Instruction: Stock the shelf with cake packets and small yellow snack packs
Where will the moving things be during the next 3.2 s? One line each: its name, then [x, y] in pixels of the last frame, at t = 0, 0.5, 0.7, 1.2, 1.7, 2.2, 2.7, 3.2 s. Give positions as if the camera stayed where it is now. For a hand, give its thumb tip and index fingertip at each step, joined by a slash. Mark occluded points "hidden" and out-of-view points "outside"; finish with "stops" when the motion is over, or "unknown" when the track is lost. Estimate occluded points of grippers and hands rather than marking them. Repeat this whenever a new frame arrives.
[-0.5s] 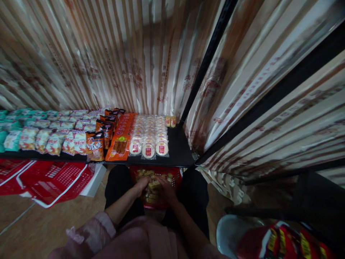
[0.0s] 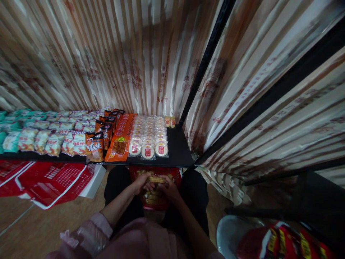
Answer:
small yellow snack pack: [156, 180] [159, 177] [159, 175] [164, 166] [169, 161] [175, 154] [180, 151] [180, 147]
left hand: [152, 175]/[157, 179] [155, 171]/[160, 177] [155, 169]/[158, 173] [162, 158]/[164, 165] [171, 159]/[167, 161] [174, 152]/[174, 154] [177, 148]/[178, 149] [178, 145]/[179, 143]
right hand: [160, 185]/[159, 179] [163, 178]/[162, 176] [163, 177]/[162, 175] [168, 169]/[166, 174] [172, 164]/[167, 169] [176, 159]/[177, 155] [178, 155]/[181, 150] [179, 152]/[182, 147]

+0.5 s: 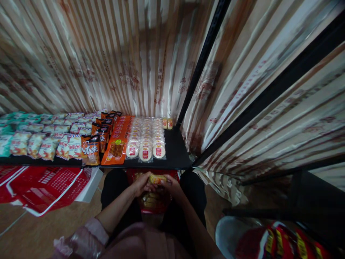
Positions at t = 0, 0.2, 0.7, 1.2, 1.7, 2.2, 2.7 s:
small yellow snack pack: [157, 179] [156, 178] [162, 169] [167, 163] [172, 156] [177, 152] [178, 148]
left hand: [152, 173]/[157, 179] [153, 172]/[156, 175] [160, 160]/[161, 167] [168, 161]/[164, 163] [171, 154]/[171, 156] [175, 150]/[176, 151] [175, 147]/[177, 144]
right hand: [160, 180]/[160, 178] [161, 180]/[160, 178] [166, 172]/[163, 176] [169, 166]/[165, 171] [173, 161]/[174, 156] [176, 157]/[179, 152] [177, 154]/[179, 148]

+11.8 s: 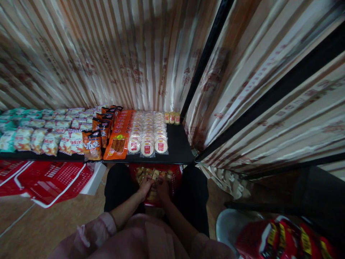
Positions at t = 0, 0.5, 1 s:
small yellow snack pack: [155, 175] [161, 172] [168, 164]
left hand: [155, 181]/[152, 179] [158, 180]/[156, 177] [165, 171]/[165, 168]
right hand: [156, 182]/[156, 177] [161, 180]/[163, 174] [169, 171]/[171, 166]

